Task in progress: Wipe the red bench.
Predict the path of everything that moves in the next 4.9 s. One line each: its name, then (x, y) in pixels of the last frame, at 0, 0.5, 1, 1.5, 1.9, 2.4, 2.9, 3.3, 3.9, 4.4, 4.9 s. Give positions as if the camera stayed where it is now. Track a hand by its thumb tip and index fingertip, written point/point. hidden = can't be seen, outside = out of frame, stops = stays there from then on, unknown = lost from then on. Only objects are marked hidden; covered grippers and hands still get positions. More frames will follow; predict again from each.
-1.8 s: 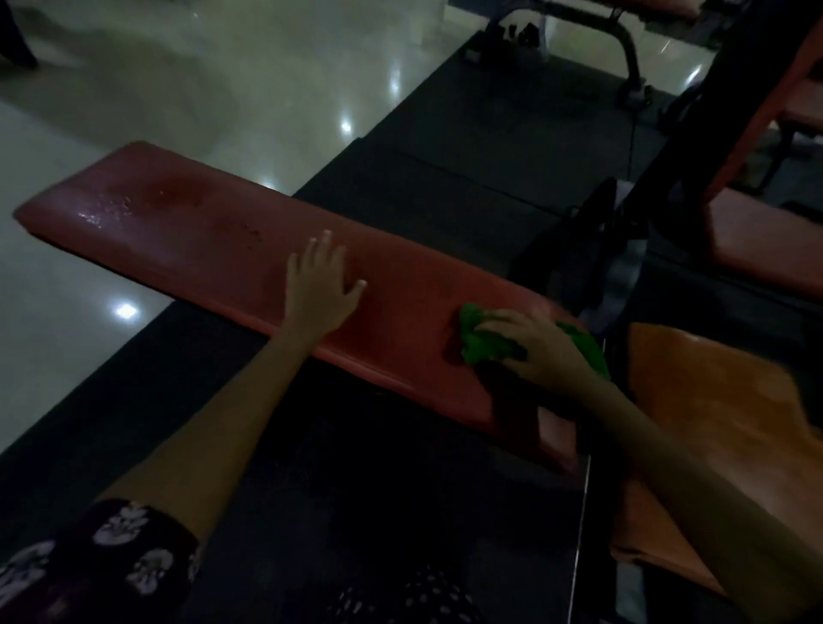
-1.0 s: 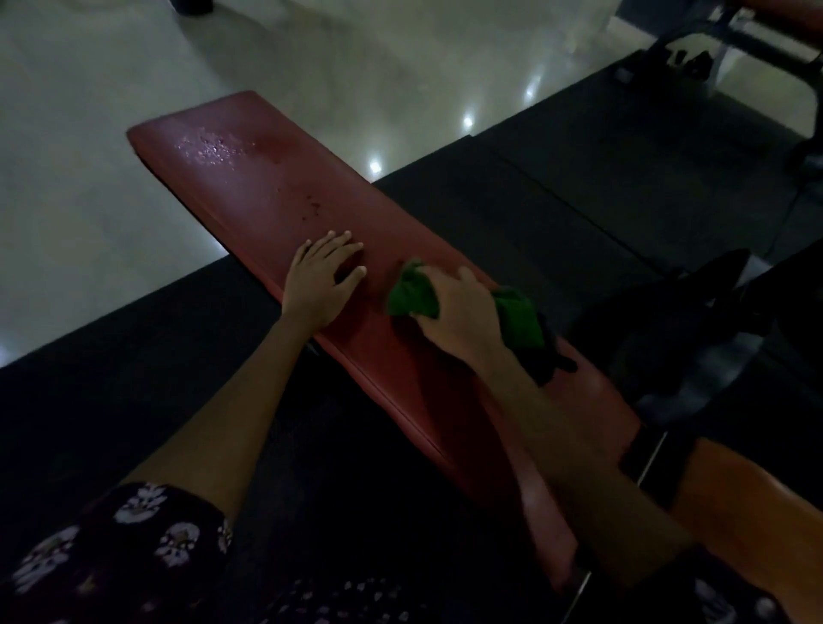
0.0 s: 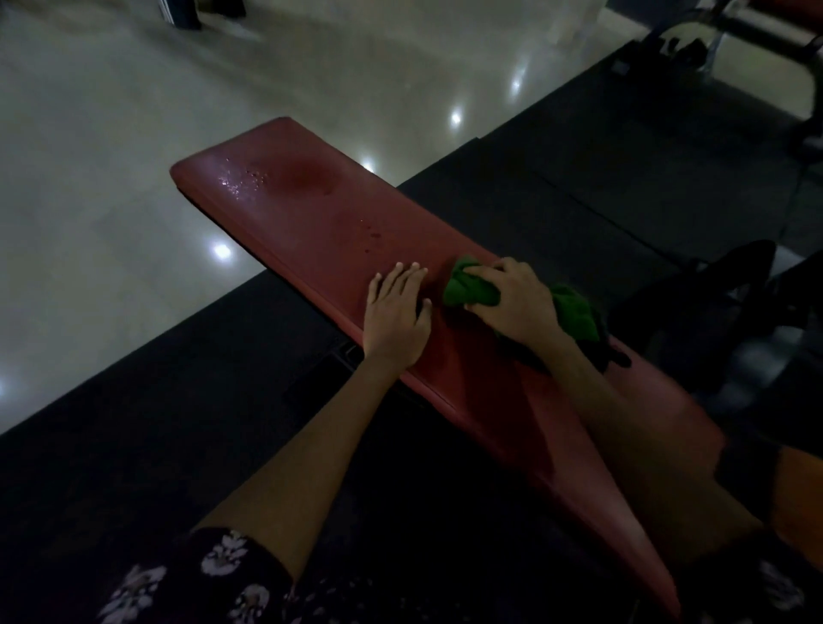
green cleaning cloth: (521, 306) (511, 329) (468, 292) (429, 254) (419, 266) (403, 281) (394, 250) (391, 223) (386, 195) (353, 189) (324, 172)
left hand: (423, 294)/(420, 263) (338, 234)/(322, 204) (335, 230)/(316, 206) (328, 230)/(314, 206) (320, 230)/(313, 206) (320, 215)/(313, 211) (310, 223)/(312, 204) (313, 227)/(310, 206) (272, 190)/(268, 174) (241, 156)/(227, 142) (236, 151)/(227, 143)
right hand: (466, 301)/(468, 263) (459, 339)/(455, 303) (415, 311)/(411, 274) (389, 259)/(377, 228) (379, 293)/(362, 266) (358, 301)/(347, 269) (351, 255)/(347, 221) (346, 234)/(341, 202) (337, 196)/(336, 168) (306, 190)/(313, 159) (282, 169)/(286, 142)

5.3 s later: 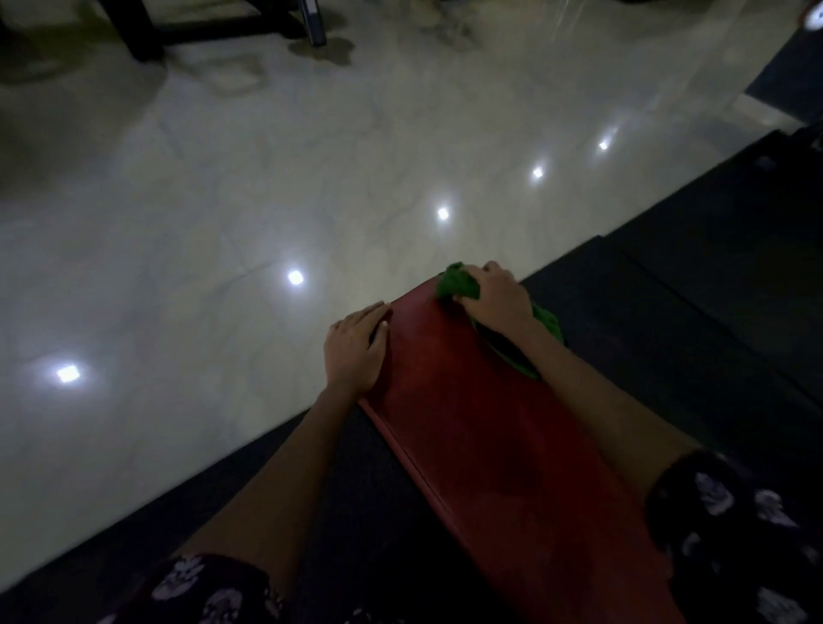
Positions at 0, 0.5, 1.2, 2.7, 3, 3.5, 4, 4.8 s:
green cleaning cloth: (499, 315) (479, 305) (488, 308) (396, 363) (384, 367) (492, 421) (515, 467) (661, 548)
left hand: (383, 319)/(384, 302) (379, 320)/(382, 303) (373, 325)/(384, 311) (337, 328)/(364, 327) (334, 324)/(356, 333) (404, 330)/(413, 318) (400, 330)/(411, 317) (505, 439)/(506, 388)
right hand: (455, 295)/(464, 267) (438, 299)/(433, 268) (440, 302)/(442, 271) (366, 362)/(362, 335) (345, 373)/(347, 336) (448, 399)/(451, 361) (479, 446)/(501, 401) (592, 471)/(632, 441)

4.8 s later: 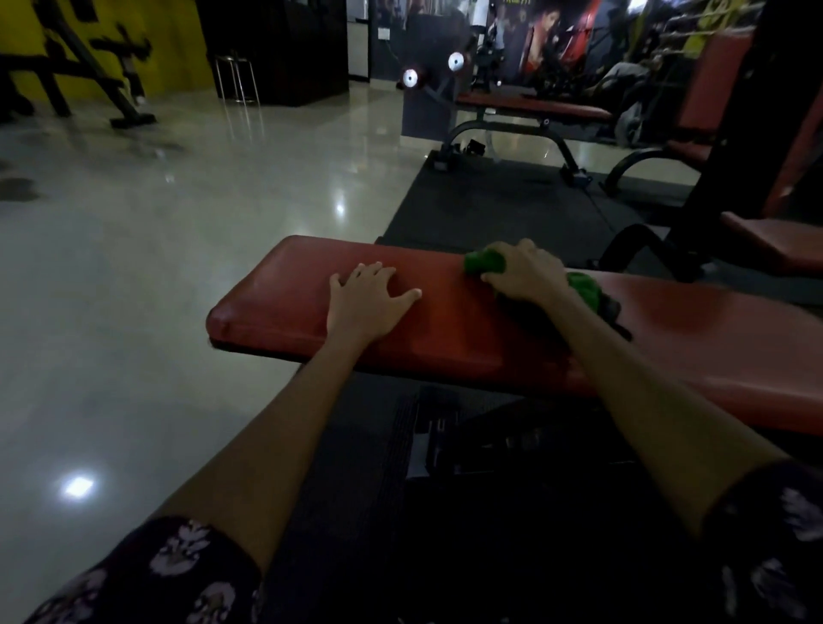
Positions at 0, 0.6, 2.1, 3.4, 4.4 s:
green cleaning cloth: (540, 283) (591, 302) (810, 379) (707, 418) (697, 416)
left hand: (416, 287)/(392, 265) (412, 290)/(390, 268) (562, 309)/(527, 284) (575, 363)/(546, 333) (431, 336)/(409, 316)
right hand: (479, 273)/(484, 242) (536, 293)/(537, 261) (761, 354)/(779, 318) (679, 427)/(692, 381) (644, 416)/(603, 386)

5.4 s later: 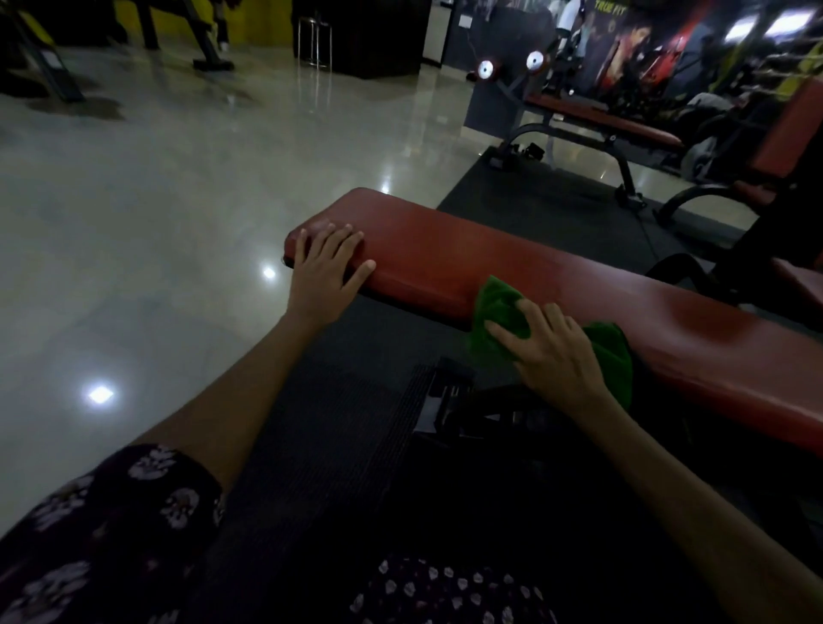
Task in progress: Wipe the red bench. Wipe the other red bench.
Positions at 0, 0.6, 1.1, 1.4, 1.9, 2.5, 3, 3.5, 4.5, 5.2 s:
green cleaning cloth: (550, 345) (467, 304) (432, 288) (454, 301) (399, 279) (548, 311) (562, 306) (559, 293) outside outside
left hand: (368, 259)/(354, 236) (368, 254)/(357, 237) (335, 243)/(318, 224) (309, 239)/(315, 227) (307, 238)/(316, 229) (406, 245)/(382, 222) (421, 253)/(407, 232) (424, 260)/(411, 230) outside outside
right hand: (526, 350)/(502, 320) (437, 314)/(426, 284) (400, 302)/(382, 276) (430, 311)/(405, 290) (357, 277)/(348, 251) (515, 281)/(522, 267) (546, 270)/(558, 253) (533, 260)/(548, 245) outside outside

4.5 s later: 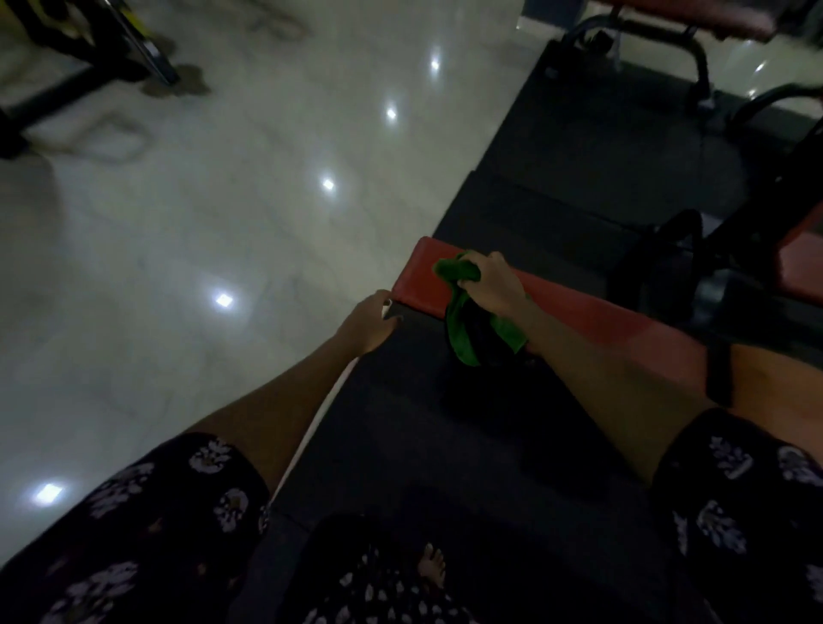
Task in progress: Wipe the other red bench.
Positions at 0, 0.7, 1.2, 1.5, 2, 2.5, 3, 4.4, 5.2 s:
green cleaning cloth: (478, 315) (348, 183) (346, 73) (370, 48) (430, 26) (517, 23) (589, 47) (694, 204) (700, 269)
left hand: (399, 317)/(390, 298) (266, 151)/(267, 137) (288, 37)/(290, 25) (323, 7)/outside outside outside (596, 13)/(613, 18) (751, 206)/(757, 226) (721, 297)/(716, 309)
right hand: (462, 280)/(460, 260) (330, 145)/(332, 137) (338, 43)/(343, 41) (366, 16)/(372, 14) outside outside (608, 28)/(629, 29) (724, 207)/(729, 225) (698, 267)/(687, 274)

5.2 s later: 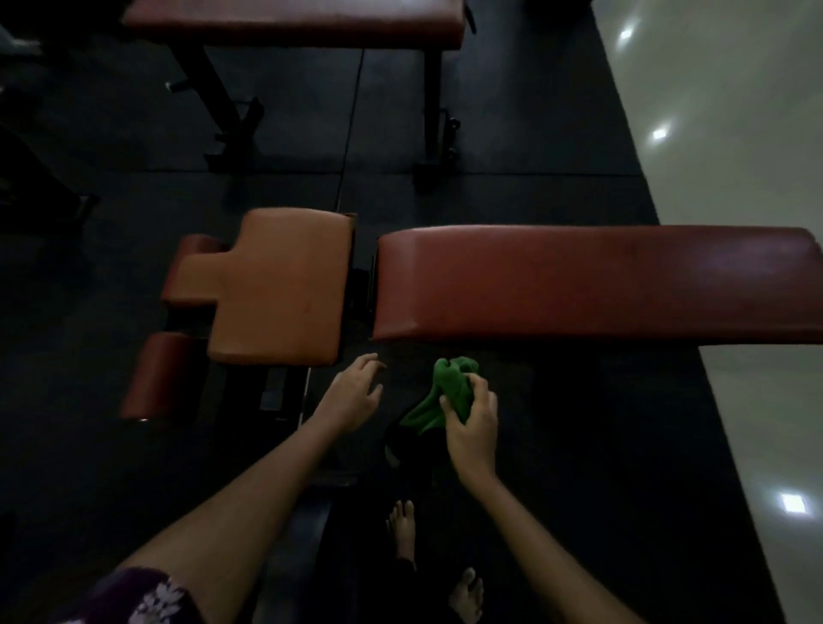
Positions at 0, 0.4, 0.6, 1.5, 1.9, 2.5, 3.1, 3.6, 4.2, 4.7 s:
green cleaning cloth: (437, 405) (407, 367) (425, 345) (494, 348) (580, 339) (609, 344) (689, 333) (686, 340) (766, 337) (778, 337)
left hand: (381, 382)/(383, 364) (406, 298)/(410, 270) (426, 298)/(430, 274) (522, 287)/(527, 261) (539, 291)/(542, 265) (538, 289)/(539, 265) (600, 296)/(594, 271) (723, 289)/(732, 264) (733, 294)/(728, 266) (727, 294)/(724, 268)
right hand: (446, 397)/(461, 376) (401, 367)/(426, 357) (418, 342)/(440, 340) (517, 333)/(536, 332) (585, 327)/(609, 333) (642, 326)/(669, 332) (691, 325)/(712, 330) (694, 332)/(714, 331) (785, 332)/(803, 336) (801, 331)/(820, 336)

